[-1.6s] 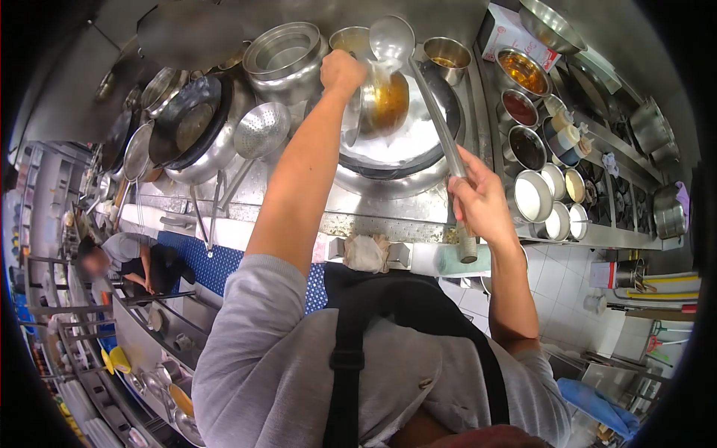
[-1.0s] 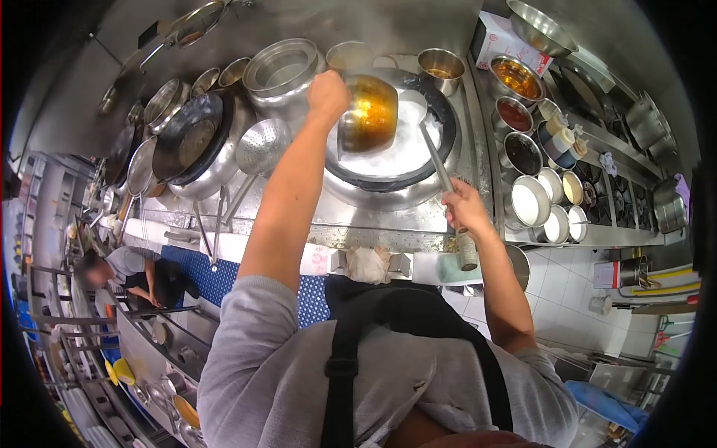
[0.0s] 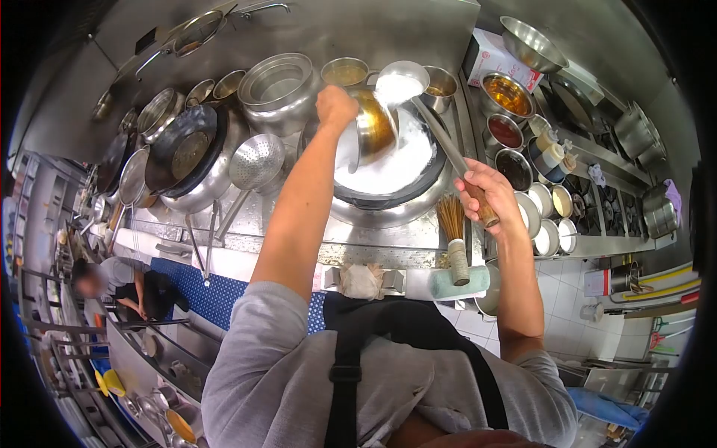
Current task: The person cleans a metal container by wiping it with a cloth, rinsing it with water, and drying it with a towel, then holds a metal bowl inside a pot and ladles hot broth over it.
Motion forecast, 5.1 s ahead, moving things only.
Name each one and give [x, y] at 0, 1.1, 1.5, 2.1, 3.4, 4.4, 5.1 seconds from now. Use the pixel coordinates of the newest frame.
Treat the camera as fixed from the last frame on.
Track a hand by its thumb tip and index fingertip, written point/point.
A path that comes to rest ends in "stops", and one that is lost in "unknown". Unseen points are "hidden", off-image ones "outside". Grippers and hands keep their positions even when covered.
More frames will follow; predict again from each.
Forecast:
steel bowl with amber-stained exterior: [370, 129] [364, 130] [360, 130] [359, 126] [355, 130] [364, 124] [366, 135]
long steel ladle with wooden grip: [438, 131] [431, 166] [433, 156] [421, 128] [427, 174] [425, 131] [438, 147]
left hand: [349, 102]/[344, 100] [337, 103]/[328, 104] [328, 115]/[324, 115] [337, 109]/[330, 109] [325, 110]/[319, 111] [331, 105]/[326, 107] [337, 125]/[333, 123]
right hand: [469, 174]/[459, 162] [443, 209]/[442, 194] [459, 185]/[453, 180] [458, 168]/[445, 156] [452, 202]/[446, 196] [459, 180]/[449, 164] [450, 193]/[456, 169]

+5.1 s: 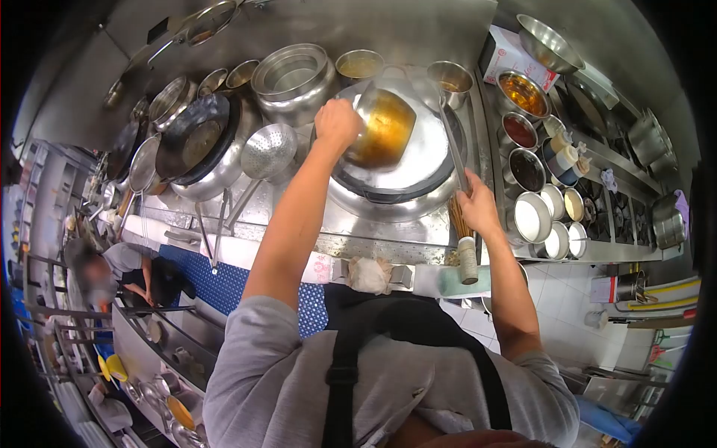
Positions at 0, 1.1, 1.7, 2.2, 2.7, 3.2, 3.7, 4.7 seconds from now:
steel bowl with amber-stained exterior: [380, 128] [384, 134] [393, 129] [393, 127] [386, 145] [386, 145] [371, 138] [383, 135]
long steel ladle with wooden grip: [453, 143] [453, 137] [447, 146] [448, 141] [450, 170] [440, 147] [445, 169] [441, 160]
beige cloth: [369, 274] [369, 274] [369, 274] [369, 274] [369, 274] [365, 236] hidden hidden
left hand: [351, 117]/[347, 115] [366, 154]/[356, 159] [380, 130]/[373, 131] [374, 136]/[363, 134] [391, 208]/[387, 204] [356, 237]/[358, 230] [398, 122]/[387, 100] [382, 144]/[380, 142]
right hand: [463, 190]/[469, 166] [479, 187]/[474, 172] [463, 222]/[464, 194] [465, 219]/[469, 189] [462, 224]/[464, 194] [460, 224]/[463, 193] [463, 241]/[467, 211] [462, 228]/[465, 198]

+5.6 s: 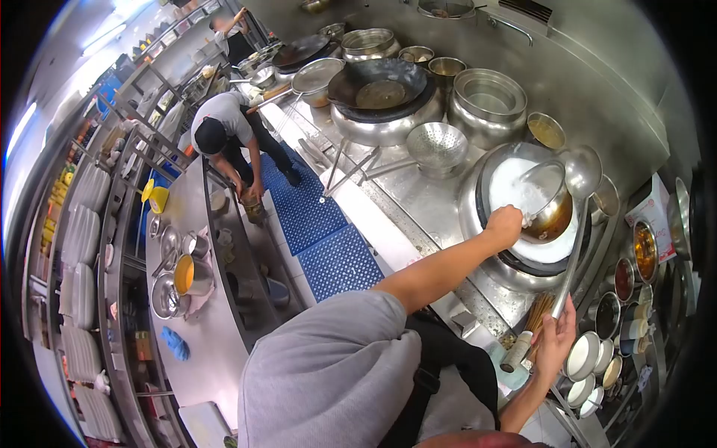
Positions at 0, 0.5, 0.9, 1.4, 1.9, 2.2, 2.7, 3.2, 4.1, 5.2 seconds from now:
long steel ladle with wooden grip: [575, 253] [581, 253] [577, 252] [574, 257] [578, 253] [576, 261] [576, 263] [580, 256] [563, 267] [596, 253]
beige cloth: [525, 220] [551, 211] [559, 206] [539, 224] [539, 211] [540, 214] [541, 218] [542, 222] [550, 193] [550, 202]
left hand: [517, 225]/[515, 224] [540, 215]/[536, 213] [555, 215]/[545, 212] [533, 229]/[527, 228] [533, 218]/[530, 217] [556, 196]/[551, 195] [544, 216]/[536, 214] [539, 224]/[529, 222] [539, 194]/[538, 191] [563, 182]/[553, 175]
right hand: [550, 315]/[566, 293] [546, 327]/[565, 306] [544, 320]/[562, 301] [545, 316]/[561, 297] [550, 311]/[565, 293] [544, 326]/[562, 307] [543, 322]/[560, 303] [546, 317]/[563, 299] [556, 297]/[556, 288] [578, 299]/[585, 281]

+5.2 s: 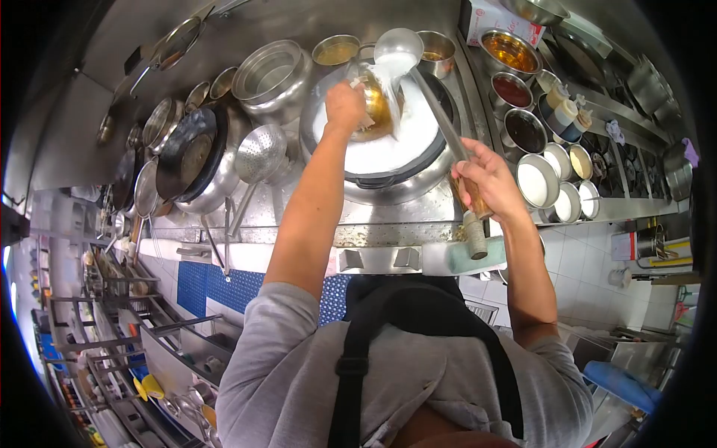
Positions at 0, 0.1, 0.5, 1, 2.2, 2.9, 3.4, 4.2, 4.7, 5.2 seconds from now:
long steel ladle with wooden grip: [438, 111] [438, 114] [435, 111] [441, 141] [434, 113] [429, 117] [435, 141] [440, 109] [438, 113] [440, 137]
beige cloth: [363, 112] [362, 111] [363, 104] [360, 118] [361, 117] [364, 116] [365, 111] [368, 144] [371, 109] [364, 152]
left hand: [362, 83]/[350, 87] [358, 80]/[348, 89] [366, 74]/[353, 80] [363, 86]/[354, 89] [363, 85]/[352, 90] [365, 79]/[354, 86] [361, 113]/[355, 115] [366, 112]/[358, 123] [363, 85]/[357, 85] [363, 117]/[354, 124]
right hand: [459, 167]/[455, 142] [457, 174]/[454, 148] [461, 180]/[458, 151] [451, 192]/[453, 172] [460, 170]/[455, 145] [456, 188]/[456, 157] [452, 182]/[449, 166] [471, 155]/[462, 135] [472, 191]/[471, 159] [458, 177]/[455, 159]

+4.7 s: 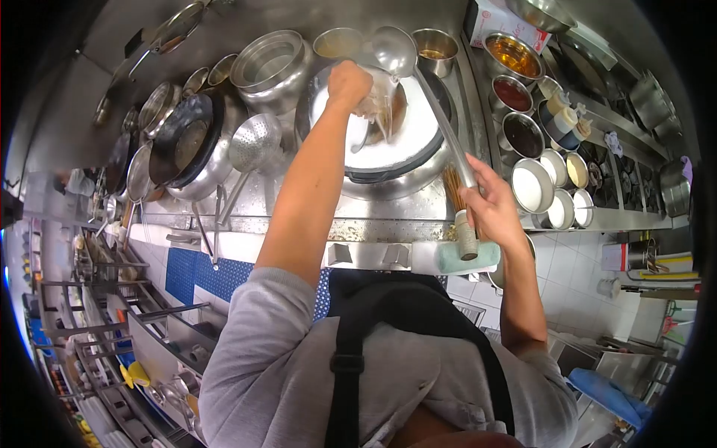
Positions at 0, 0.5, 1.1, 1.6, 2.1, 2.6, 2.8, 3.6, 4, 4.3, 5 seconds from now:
long steel ladle with wooden grip: [437, 111] [437, 136] [448, 107] [438, 107] [434, 134] [442, 123] [446, 113] [435, 104] [440, 105] [435, 134] [443, 99]
beige cloth: [369, 103] [359, 146] [363, 147] [365, 119] [359, 156] [375, 125] [375, 119] [365, 102] [353, 106] [343, 119] [357, 120]
left hand: [362, 79]/[356, 78] [360, 111]/[351, 117] [361, 110]/[353, 117] [362, 97]/[353, 103] [362, 123]/[349, 130] [371, 91]/[363, 95] [371, 86]/[360, 91] [363, 74]/[350, 75] [349, 79]/[338, 81] [341, 87]/[331, 90] [350, 87]/[340, 93]
right hand: [466, 191]/[467, 159] [452, 176]/[450, 159] [479, 149]/[469, 134] [465, 174]/[463, 144] [453, 170]/[452, 155] [471, 156]/[461, 146] [477, 149]/[467, 139] [459, 166]/[454, 136] [457, 159]/[459, 132] [451, 171]/[451, 153] [477, 135]/[465, 125]

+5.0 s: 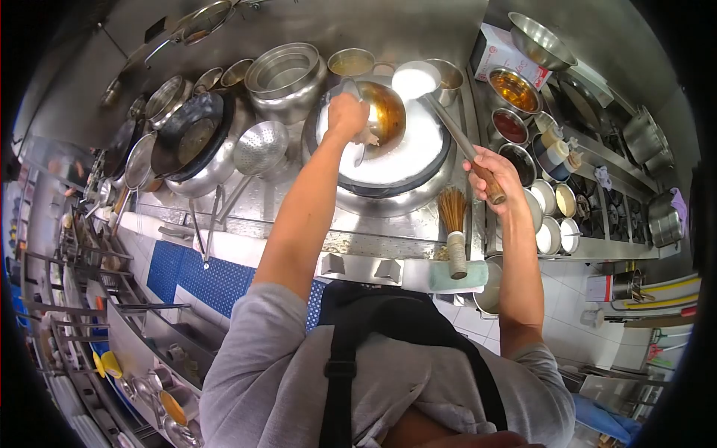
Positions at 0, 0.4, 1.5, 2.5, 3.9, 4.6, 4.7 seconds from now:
long steel ladle with wooden grip: [450, 123] [441, 125] [432, 156] [431, 118] [438, 120] [430, 117] [437, 130]
beige cloth: [366, 136] [367, 122] [333, 130] [352, 120] [338, 120] [342, 119] [334, 122]
left hand: [364, 104]/[354, 109] [364, 96]/[354, 97] [336, 101]/[329, 105] [350, 95]/[338, 99] [336, 93]/[325, 100] [340, 92]/[329, 97] [333, 96]/[322, 100]
right hand: [478, 157]/[467, 148] [465, 173]/[458, 154] [459, 184]/[449, 177] [455, 175]/[450, 154] [471, 153]/[456, 143] [449, 171]/[448, 149] [448, 177]/[451, 156]

